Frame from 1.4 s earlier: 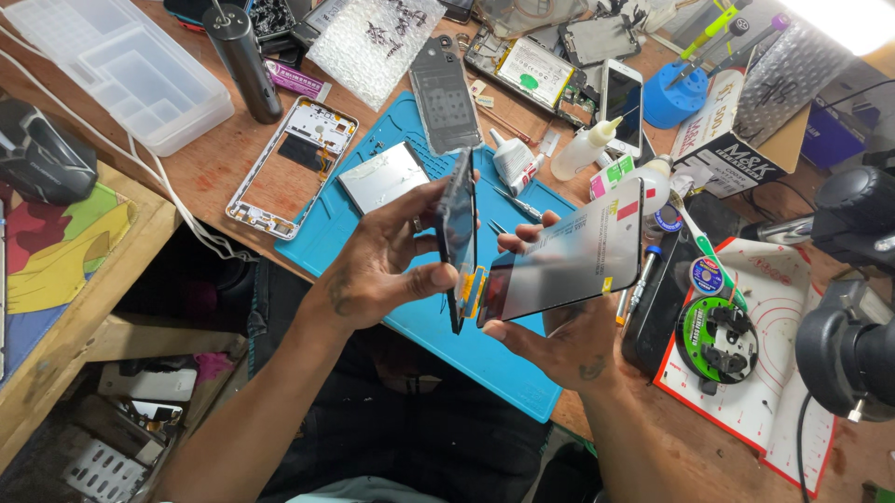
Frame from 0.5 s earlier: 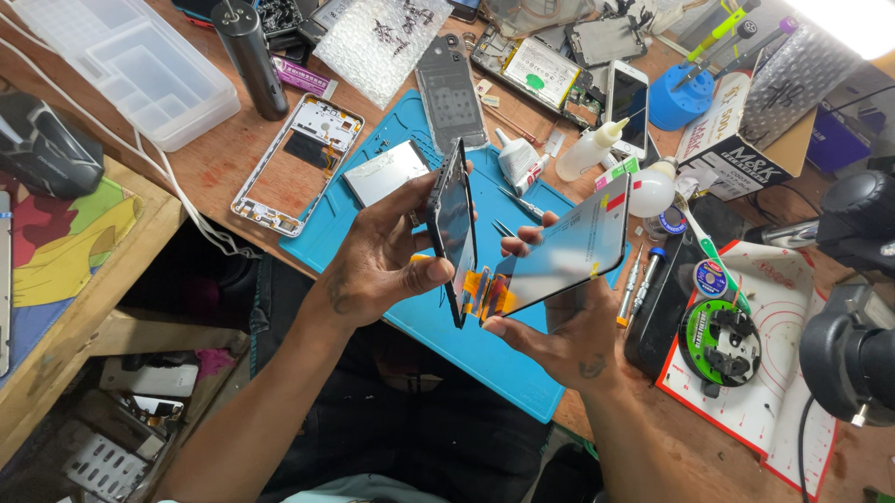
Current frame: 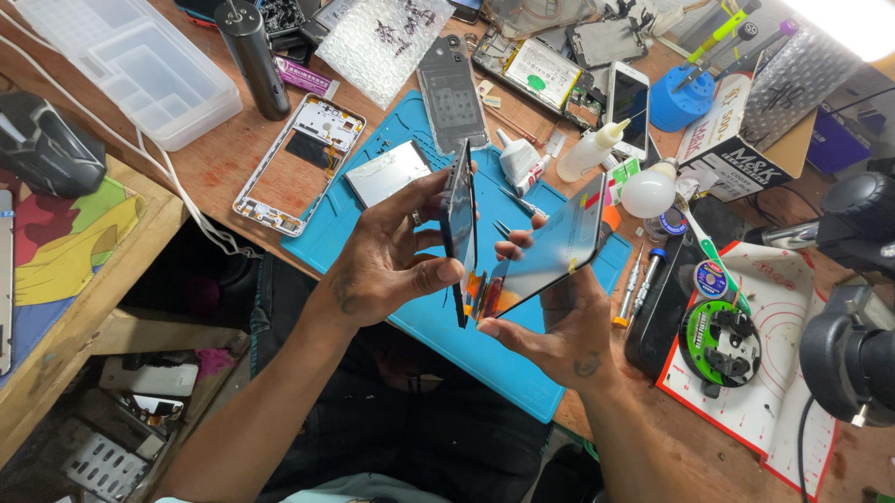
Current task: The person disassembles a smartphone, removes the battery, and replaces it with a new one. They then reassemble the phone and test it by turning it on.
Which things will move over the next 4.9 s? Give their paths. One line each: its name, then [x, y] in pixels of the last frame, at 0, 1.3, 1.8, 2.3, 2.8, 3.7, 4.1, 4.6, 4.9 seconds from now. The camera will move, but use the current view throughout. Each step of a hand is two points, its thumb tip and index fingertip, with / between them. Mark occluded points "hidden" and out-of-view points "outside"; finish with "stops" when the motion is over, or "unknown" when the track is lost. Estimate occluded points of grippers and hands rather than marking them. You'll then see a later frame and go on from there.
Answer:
black phone chassis with exposed circuit board: [459, 231] [488, 235] [482, 234] [477, 237] [487, 232] [485, 216] [465, 217] stops
phone display panel with orange flex cable: [548, 251] [508, 230] [490, 233] [482, 236] hidden hidden hidden hidden hidden
left hand: [454, 277]/[462, 169] [488, 277]/[492, 178] [479, 273]/[488, 183] [480, 271]/[480, 184] [512, 258]/[487, 190] [472, 255]/[481, 196] [457, 235]/[460, 195] stops
right hand: [484, 330]/[536, 220] [481, 332]/[510, 224] [472, 332]/[496, 238] [467, 334]/[484, 245] [476, 309]/[487, 257] [523, 253]/[501, 229] [491, 273]/[477, 242] [488, 281]/[480, 242] [484, 284]/[480, 239]

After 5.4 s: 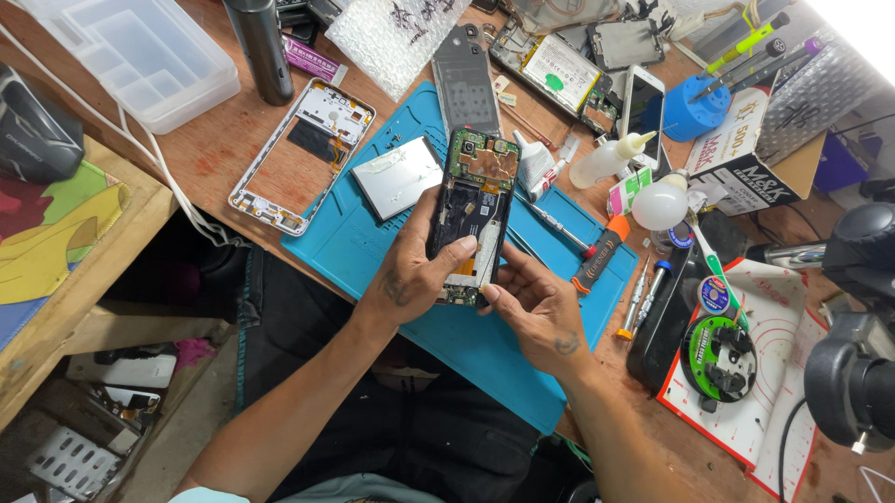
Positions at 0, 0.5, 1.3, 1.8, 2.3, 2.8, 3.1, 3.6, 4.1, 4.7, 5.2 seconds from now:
black phone chassis with exposed circuit board: [474, 218] [491, 207] [501, 203] [507, 205] [504, 208] [508, 214] [503, 213] [473, 246] [480, 260] [469, 253] [461, 242]
left hand: [468, 240]/[468, 195] [477, 275]/[481, 223] [487, 287]/[471, 223] [486, 288]/[474, 229] [480, 290]/[469, 214] [477, 294]/[467, 207] [484, 292]/[472, 220] [474, 259]/[483, 229] [487, 272]/[487, 243] [476, 261]/[481, 230] [458, 245]/[468, 223]
right hand: [488, 290]/[494, 239] [499, 283]/[509, 235] [501, 288]/[521, 232] [500, 290]/[521, 232] [501, 288]/[514, 240] [498, 288]/[513, 248] [498, 287]/[512, 247] [509, 291]/[503, 256] [523, 249]/[521, 249] [510, 264]/[505, 258] [498, 280]/[494, 272]

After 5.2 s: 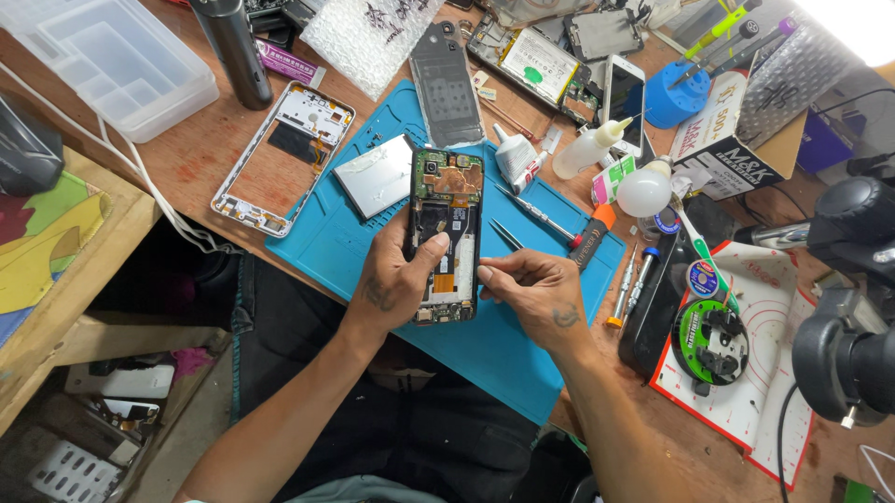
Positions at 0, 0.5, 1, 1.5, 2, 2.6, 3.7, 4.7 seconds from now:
black phone chassis with exposed circuit board: [446, 236] [440, 230] [442, 231] [436, 227] [458, 250] [460, 255] [475, 265] [476, 277]
left hand: [442, 238]/[452, 217] [439, 228]/[449, 210] [438, 227]/[449, 212] [431, 223]/[445, 205] [449, 243]/[469, 225] [445, 237]/[472, 226] [473, 290]/[488, 250] [464, 295]/[484, 266]
right hand: [486, 273]/[482, 265] [490, 282]/[484, 274] [483, 279]/[481, 271] [480, 294]/[477, 278] [503, 249]/[509, 220] [498, 250]/[503, 239] [506, 255]/[510, 243] [509, 263]/[530, 201]

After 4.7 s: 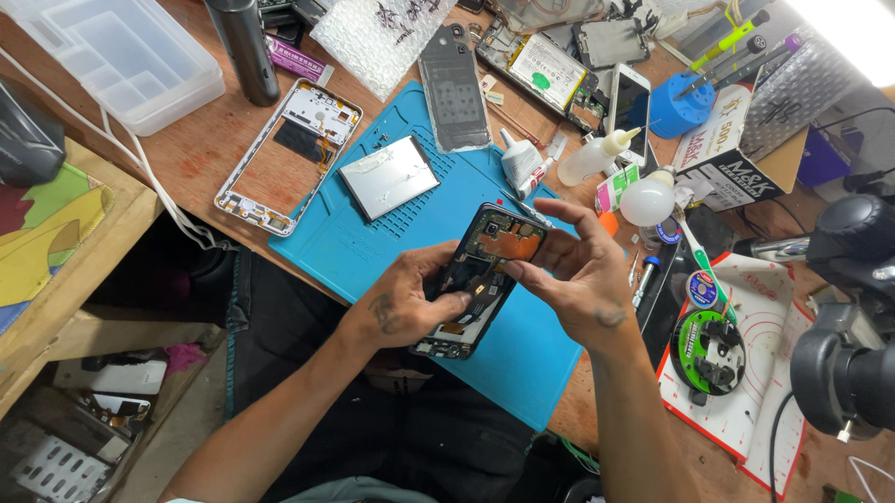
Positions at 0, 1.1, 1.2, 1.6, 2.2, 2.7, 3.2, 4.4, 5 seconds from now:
black phone chassis with exposed circuit board: [478, 281] [472, 290] [472, 289] [470, 289] [471, 287] [489, 270] [485, 259] [490, 264] [494, 267]
left hand: [465, 298]/[486, 271] [488, 278]/[494, 262] [487, 274]/[493, 259] [485, 274]/[489, 261] [486, 271]/[490, 259] [479, 313]/[486, 278] [479, 291]/[488, 261] stops
right hand: [512, 268]/[534, 207] [501, 276]/[516, 229] [502, 275]/[517, 227] [507, 275]/[516, 231] [502, 270]/[517, 230] [526, 244]/[543, 202] [487, 272]/[535, 189] [503, 259]/[515, 228] [504, 260]/[510, 224]

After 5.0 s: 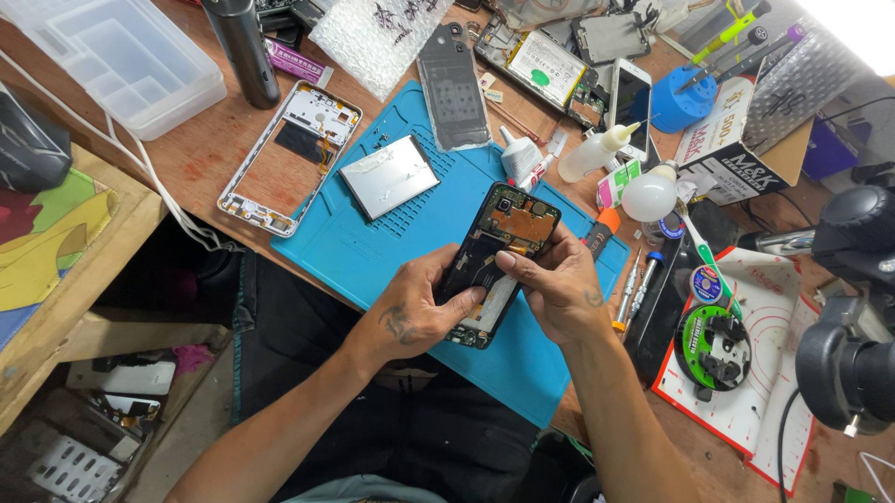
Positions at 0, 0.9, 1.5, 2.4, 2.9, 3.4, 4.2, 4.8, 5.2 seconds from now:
black phone chassis with exposed circuit board: [496, 264] [490, 258] [487, 254] [485, 250] stops
left hand: [483, 291]/[483, 279] [482, 289]/[479, 275] [482, 286]/[480, 266] [485, 284]/[478, 261] [487, 248]/[489, 242] [488, 253]/[488, 252] [478, 247]/[485, 245] stops
right hand: [506, 257]/[511, 222] [497, 260]/[508, 222] [503, 254]/[543, 210] [494, 245]/[517, 237] [497, 251]/[531, 220] [497, 252]/[518, 214] [508, 251]/[536, 227] [501, 258]/[517, 230] [500, 251]/[510, 237]

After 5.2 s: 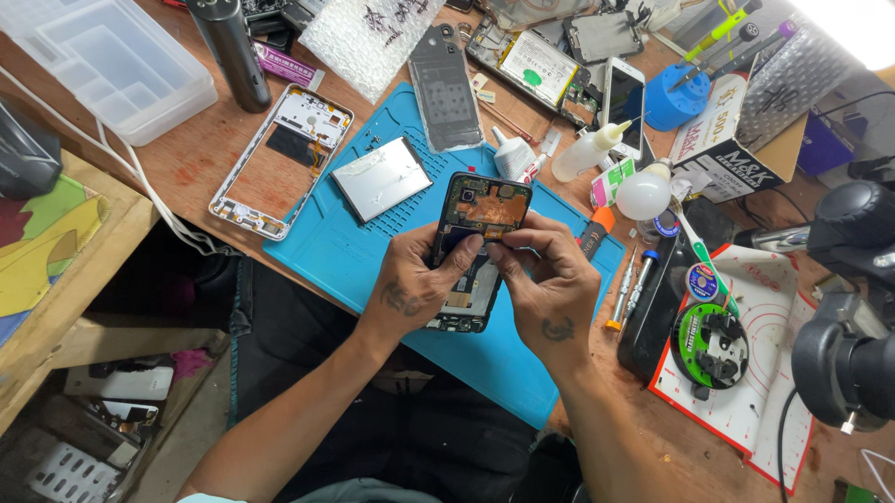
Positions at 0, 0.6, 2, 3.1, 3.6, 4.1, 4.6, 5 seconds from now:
black phone chassis with exposed circuit board: [474, 251] [470, 247] [477, 251] [480, 260] [482, 262] [480, 257] [486, 247] [415, 210]
left hand: [478, 243]/[484, 244] [475, 240]/[483, 237] [484, 257]/[485, 249] [487, 266]/[490, 254] [486, 268]/[490, 258] [483, 274]/[486, 251] [486, 282]/[487, 248] [416, 245]/[421, 212]
right hand: [495, 251]/[505, 237] [491, 252]/[503, 228] [499, 244]/[506, 237] [501, 251]/[518, 232] [504, 251]/[527, 240] [499, 243]/[516, 234] [510, 243]/[517, 224] [507, 228]/[511, 208]

